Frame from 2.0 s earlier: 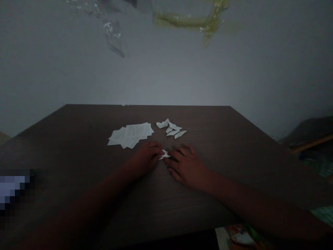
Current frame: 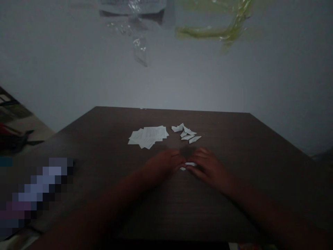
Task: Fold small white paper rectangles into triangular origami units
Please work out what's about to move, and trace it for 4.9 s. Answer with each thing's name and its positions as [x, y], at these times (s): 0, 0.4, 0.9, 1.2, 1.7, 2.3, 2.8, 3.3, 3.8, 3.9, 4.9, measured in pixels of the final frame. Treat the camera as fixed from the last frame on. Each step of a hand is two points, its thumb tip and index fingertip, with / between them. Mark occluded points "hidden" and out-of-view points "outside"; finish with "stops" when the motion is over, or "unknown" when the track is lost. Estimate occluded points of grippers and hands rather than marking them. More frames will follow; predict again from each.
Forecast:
folded white paper piece: [188, 165] [187, 166] [188, 163] [187, 163] [184, 158] [186, 151] [189, 153] [188, 156] [194, 160] [192, 160] [191, 165]
left hand: [182, 163]/[183, 169] [184, 167]/[184, 172] [182, 161]/[181, 167] [181, 163]/[177, 167] [180, 163]/[182, 156] [180, 158]/[181, 150] [186, 164]/[187, 158] [183, 162]/[186, 152] [190, 168]/[195, 158] [189, 165]/[194, 157] [187, 162]/[189, 161]
right hand: [186, 166]/[186, 167] [188, 167]/[188, 173] [188, 164]/[188, 168] [189, 162]/[191, 169] [190, 159]/[189, 163] [186, 156]/[191, 152] [185, 162]/[187, 159] [187, 161]/[186, 158] [191, 162]/[191, 159] [190, 161]/[191, 159] [191, 158]/[186, 157]

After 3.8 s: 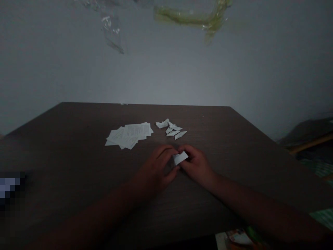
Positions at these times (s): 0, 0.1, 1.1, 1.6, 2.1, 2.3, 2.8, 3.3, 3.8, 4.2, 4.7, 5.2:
folded white paper piece: [180, 158] [178, 158] [176, 164] [178, 169] [177, 172] [177, 173] [175, 171] [176, 172] [178, 162] [172, 162] [171, 169] [174, 164]
left hand: [175, 167]/[180, 156] [174, 164]/[179, 156] [172, 161]/[174, 160] [175, 166]/[172, 163] [177, 165]/[170, 166] [176, 166]/[170, 167] [174, 163]/[170, 166] [175, 157]/[169, 164] [166, 170]/[177, 167] [170, 166]/[172, 170] [176, 173]/[169, 176] [173, 164]/[173, 166]
right hand: [177, 160]/[177, 157] [176, 159]/[177, 157] [176, 157]/[171, 157] [177, 160]/[174, 162] [176, 163]/[174, 165] [176, 165]/[175, 165] [173, 163]/[174, 162] [173, 164]/[171, 162] [175, 152]/[180, 156] [177, 159]/[173, 156] [171, 171]/[174, 169] [172, 162]/[177, 164]

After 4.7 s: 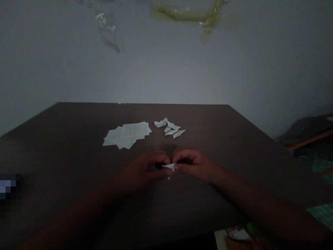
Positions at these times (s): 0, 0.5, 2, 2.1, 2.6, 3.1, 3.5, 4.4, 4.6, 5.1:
folded white paper piece: [170, 168] [172, 163] [174, 153] [174, 153] [169, 150] [170, 147] [169, 151] [171, 161] stops
left hand: [174, 172]/[167, 175] [171, 163]/[171, 165] [167, 159]/[177, 158] [167, 162]/[177, 161] [165, 155]/[171, 150] [164, 154]/[168, 156] [160, 155]/[164, 158] [169, 154]/[169, 157] [166, 151]/[164, 155] [163, 159]/[164, 158]
right hand: [170, 170]/[173, 169] [170, 161]/[176, 163] [174, 152]/[174, 156] [173, 153]/[174, 156] [175, 154]/[171, 160] [173, 159]/[169, 163] [174, 158]/[171, 156] [169, 161]/[178, 154] [167, 164]/[173, 153] [170, 157]/[171, 157]

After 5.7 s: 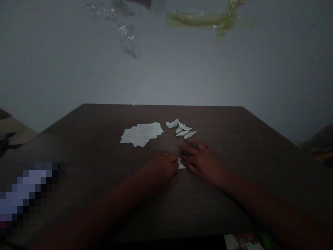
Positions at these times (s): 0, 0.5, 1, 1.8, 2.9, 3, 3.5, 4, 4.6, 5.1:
folded white paper piece: [181, 164] [183, 167] [181, 165] [181, 152] [185, 157] [186, 158] [186, 160] [186, 162] [182, 157] [182, 153]
left hand: [176, 175]/[176, 172] [184, 186]/[178, 179] [174, 167]/[177, 170] [177, 153]/[175, 156] [180, 156]/[171, 160] [182, 158]/[173, 162] [181, 159]/[175, 163] [180, 161]/[179, 157] [175, 155]/[179, 159] [172, 151]/[178, 154]
right hand: [184, 162]/[177, 159] [184, 163]/[181, 163] [185, 170]/[183, 169] [182, 153]/[184, 155] [184, 154]/[195, 154] [182, 156]/[189, 154] [181, 156]/[186, 159] [181, 158]/[185, 162] [184, 157]/[191, 163] [185, 155]/[187, 159]

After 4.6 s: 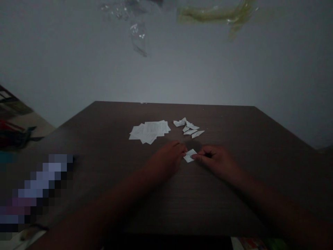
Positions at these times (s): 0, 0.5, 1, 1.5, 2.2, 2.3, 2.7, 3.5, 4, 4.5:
folded white paper piece: [190, 156] [190, 151] [188, 152] [192, 146] [194, 146] [194, 146] [195, 150] [196, 154] [196, 156] [194, 156]
left hand: [183, 153]/[187, 157] [180, 149]/[186, 152] [182, 151]/[183, 154] [183, 149]/[185, 149] [189, 153]/[186, 155] [189, 154]/[186, 157] [191, 153]/[182, 158] [190, 156]/[189, 159] [192, 154]/[190, 158] [199, 160]/[190, 164]
right hand: [192, 155]/[200, 162] [193, 153]/[195, 158] [194, 153]/[195, 157] [193, 153]/[193, 148] [196, 155]/[197, 153] [196, 153]/[199, 153] [196, 152]/[204, 155] [195, 154]/[196, 153] [194, 151]/[195, 157] [190, 159]/[193, 159]

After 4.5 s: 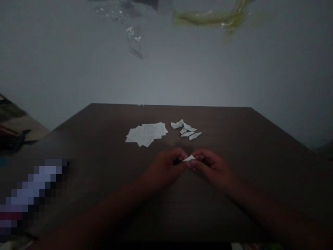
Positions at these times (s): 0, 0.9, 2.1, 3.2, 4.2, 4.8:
left hand: [194, 163]/[186, 167] [185, 163]/[187, 161] [188, 163]/[188, 155] [191, 158]/[184, 152] [188, 164]/[193, 160] [187, 164]/[183, 167]
right hand: [185, 162]/[189, 162] [184, 160]/[189, 159] [188, 158]/[186, 151] [183, 163]/[186, 158] [186, 165]/[189, 174] [183, 164]/[188, 172]

